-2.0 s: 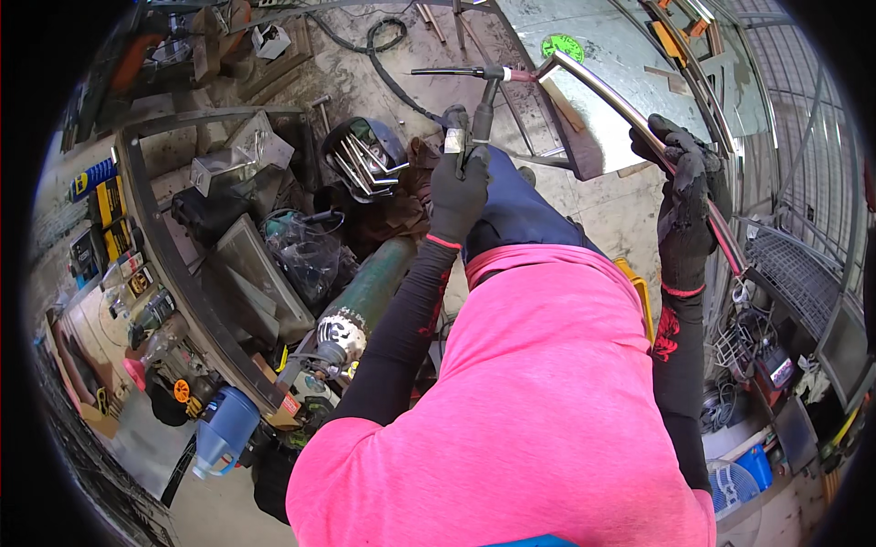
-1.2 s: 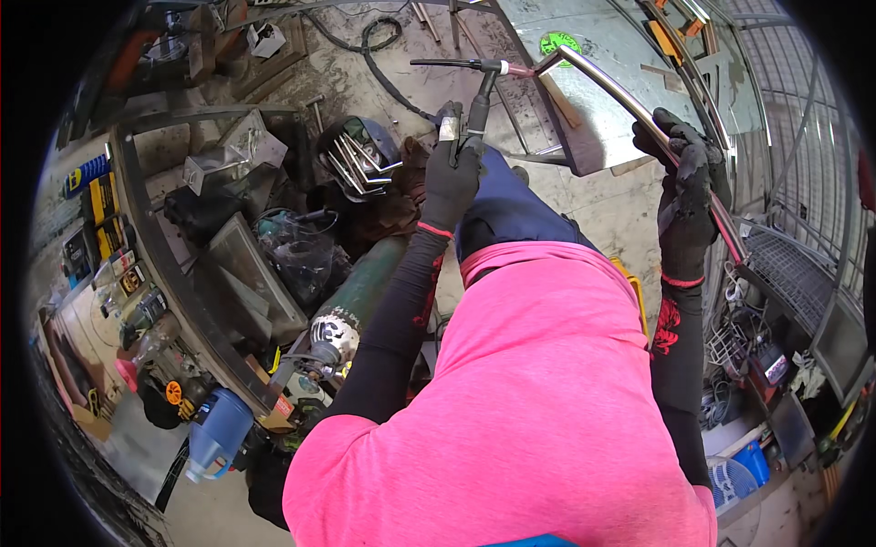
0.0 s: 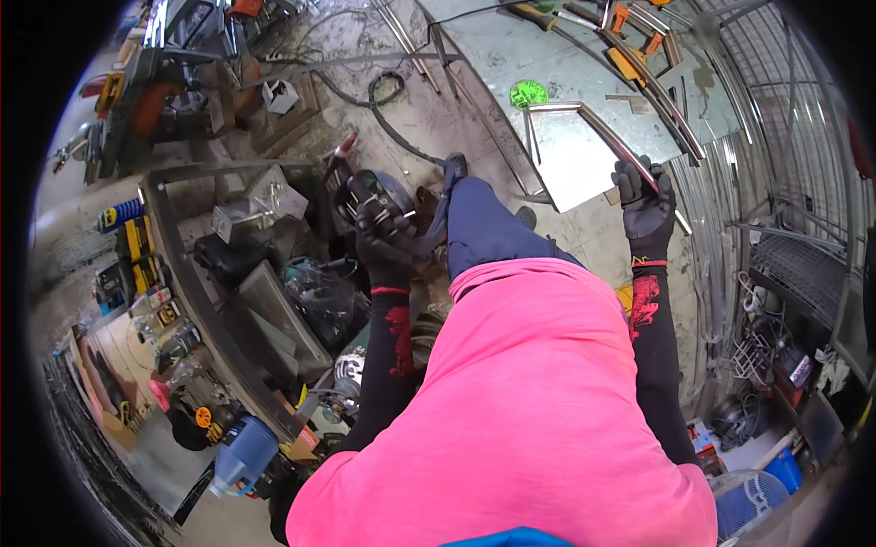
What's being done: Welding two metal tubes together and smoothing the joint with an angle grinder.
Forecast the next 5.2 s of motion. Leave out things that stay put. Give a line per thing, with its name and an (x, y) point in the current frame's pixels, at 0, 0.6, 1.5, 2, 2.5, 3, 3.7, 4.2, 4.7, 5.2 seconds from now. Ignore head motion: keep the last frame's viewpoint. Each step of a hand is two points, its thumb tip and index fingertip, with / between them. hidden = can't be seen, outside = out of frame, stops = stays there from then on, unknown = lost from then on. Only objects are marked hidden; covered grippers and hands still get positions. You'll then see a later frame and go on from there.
black TIG welding torch: (348, 178) (387, 114) hidden hidden hidden hidden hidden hidden hidden hidden
bent stainless steel tube: (612, 141) (600, 120) stops
orange angle grinder: hidden outside outside outside outside outside outside (478, 25) (384, 23) (426, 25)
left hand: (366, 208)/(382, 202) (384, 135)/(382, 130) (469, 106)/(467, 100) (444, 115)/(439, 110) (445, 134)/(438, 129) outside outside (462, 95)/(467, 73) (367, 122)/(376, 107) (394, 90)/(394, 65)
right hand: (676, 183)/(661, 172) (589, 162)/(574, 154) (569, 96)/(581, 80) (561, 99)/(576, 82) (561, 96)/(575, 80) (566, 99)/(586, 78) (613, 279)/(625, 274) (456, 33)/(441, 39) (356, 25)/(363, 26) (393, 25)/(404, 36)

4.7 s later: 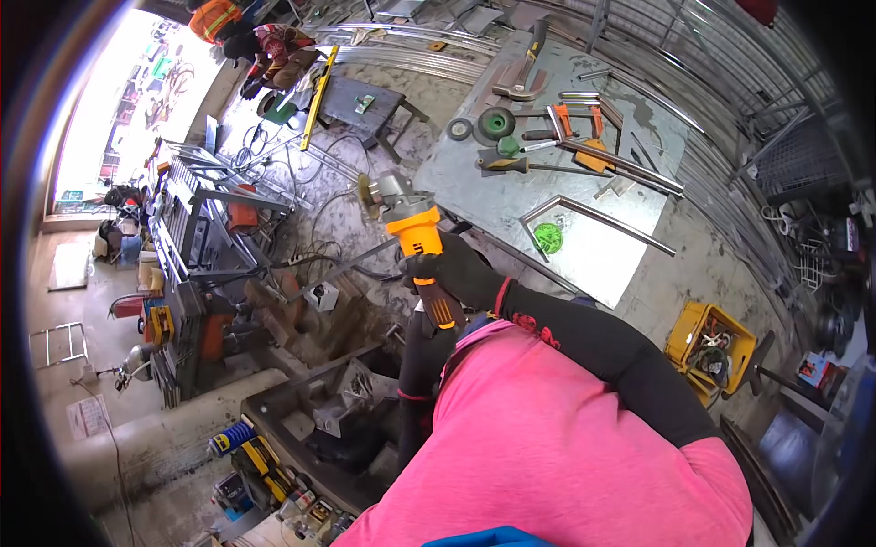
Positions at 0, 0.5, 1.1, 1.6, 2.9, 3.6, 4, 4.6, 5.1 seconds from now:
bent stainless steel tube: (598, 216) (598, 216) (598, 216) (598, 216) (577, 160) (561, 186) (549, 187) stops
orange angle grinder: (419, 243) (448, 229) (442, 248) (399, 267) (412, 275) (430, 288) (463, 314) (474, 317) (487, 316)
left hand: (450, 327)/(450, 313) (457, 295)/(443, 272) (460, 282)/(450, 273) (426, 291)/(423, 282) (433, 299)/(430, 289) (439, 315)/(435, 295) (466, 338)/(445, 305) (475, 339)/(462, 297) (484, 341)/(471, 300)
right hand: (408, 262)/(409, 257) (430, 246)/(437, 245) (438, 279)/(443, 271) (660, 254)/(648, 256) (570, 170)/(587, 151) (555, 197)/(569, 177) (545, 192)/(557, 163) (543, 188)/(554, 162) (548, 190)/(559, 168)

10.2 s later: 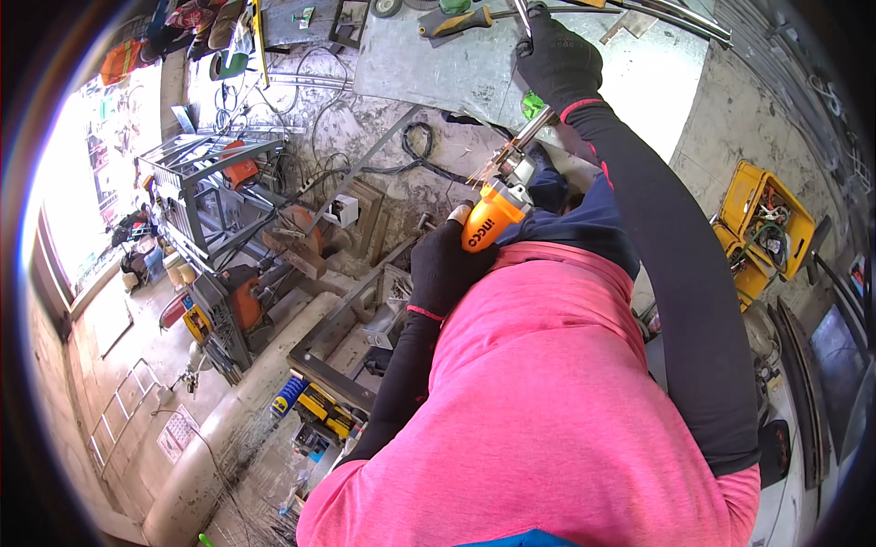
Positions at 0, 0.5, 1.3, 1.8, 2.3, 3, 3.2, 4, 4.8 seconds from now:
bent stainless steel tube: (528, 33) (529, 33) (541, 30) outside (533, 59) (597, 57) (597, 57) (549, 55) (770, 35)
orange angle grinder: (493, 215) (493, 215) (416, 223) (385, 234) (368, 198) (478, 71) (479, 80) (375, 60) (390, 54)
left hand: (497, 248)/(470, 210) (497, 250)/(469, 209) (449, 239)/(430, 226) (421, 246)/(408, 231) (408, 209)/(397, 199) (467, 163)/(441, 139) (480, 162)/(459, 158) (399, 93)/(380, 89) (414, 88)/(392, 85)
right hand: (531, 41)/(540, 10) (531, 41)/(540, 10) (534, 31)/(540, 9) (570, 10)/outside (570, 63)/(553, 39) (452, 101)/(457, 97) (455, 107)/(464, 96) (547, 71)/(536, 36) (767, 25)/(760, 24)

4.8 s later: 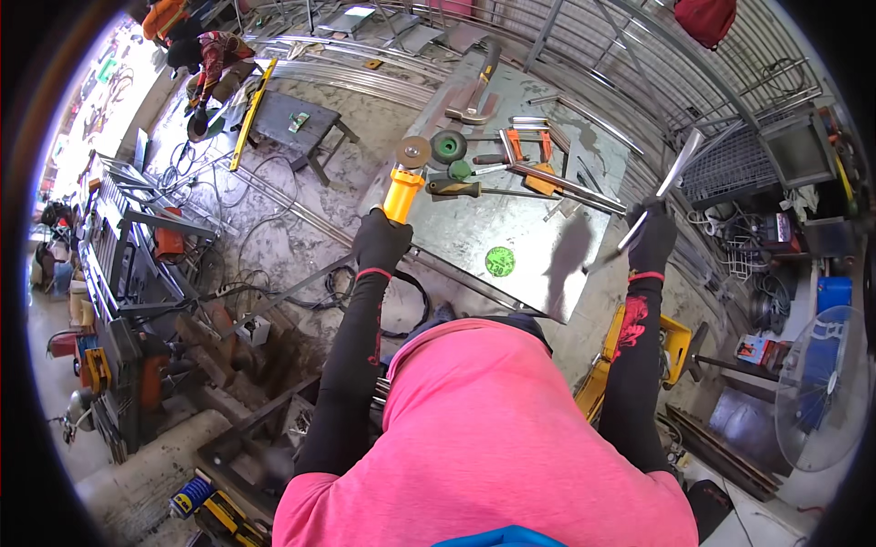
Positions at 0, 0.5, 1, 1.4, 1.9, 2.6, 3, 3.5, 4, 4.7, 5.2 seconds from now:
bent stainless steel tube: (654, 202) (562, 166) (555, 183) stops
bent stainless steel tube: (593, 119) (593, 119) (593, 119) (593, 119) (593, 119) (593, 119) (578, 119) (599, 99) (524, 232) hidden hidden
left hand: (404, 228)/(384, 220) (404, 228)/(385, 222) (394, 235)/(377, 228) (405, 226)/(387, 220) (409, 223)/(387, 216) (375, 234)/(345, 219) (468, 409)/(452, 410) (554, 459)/(550, 465) (519, 439)/(519, 440) (466, 358)/(452, 367) (428, 336)/(416, 343)
right hand: (653, 198)/(649, 198) (588, 171)/(575, 172) (555, 190)/(549, 198) (514, 261)/(517, 242) (512, 261)/(515, 242) (601, 205)/(611, 188) (606, 149)/(609, 135) (622, 141)/(622, 130) (572, 259)/(569, 233) (488, 274)/(472, 264) (497, 267)/(483, 248)

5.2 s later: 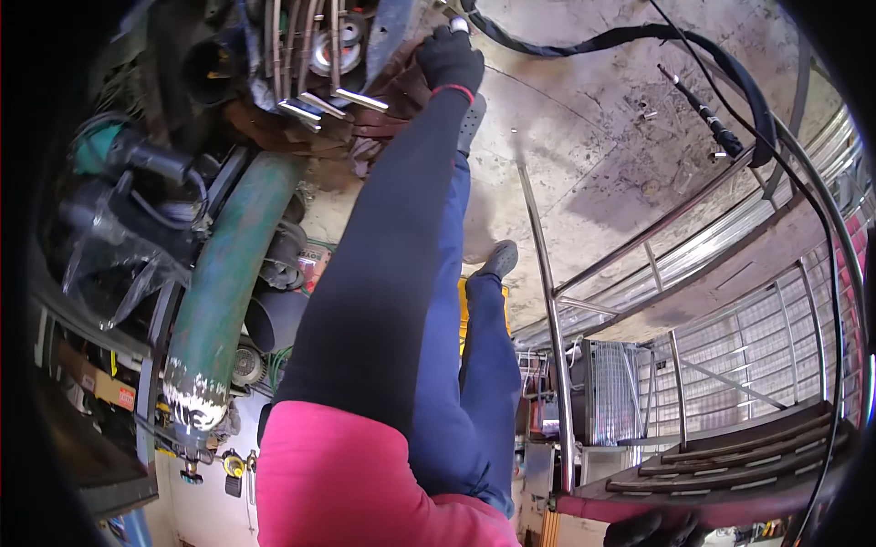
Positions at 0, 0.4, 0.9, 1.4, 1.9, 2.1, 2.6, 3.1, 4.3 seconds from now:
short metal tube piece: hidden hidden hidden (497, 45) (595, 316) (644, 522) outside hidden (654, 536)
left hand: (477, 52)/(457, 28) (481, 31)/(464, 2) (480, 31)/(461, 1) (465, 37)/(477, 34) (533, 329)/(572, 249) outside/(651, 490) outside outside outside/(640, 537)
right hand: (665, 522)/(696, 515) (674, 513)/(707, 504) (677, 507)/(712, 498) (658, 514)/(691, 510) (656, 494)/(675, 491) (663, 507)/(682, 507) outside (619, 529)/(601, 520) (608, 463)/(619, 443)

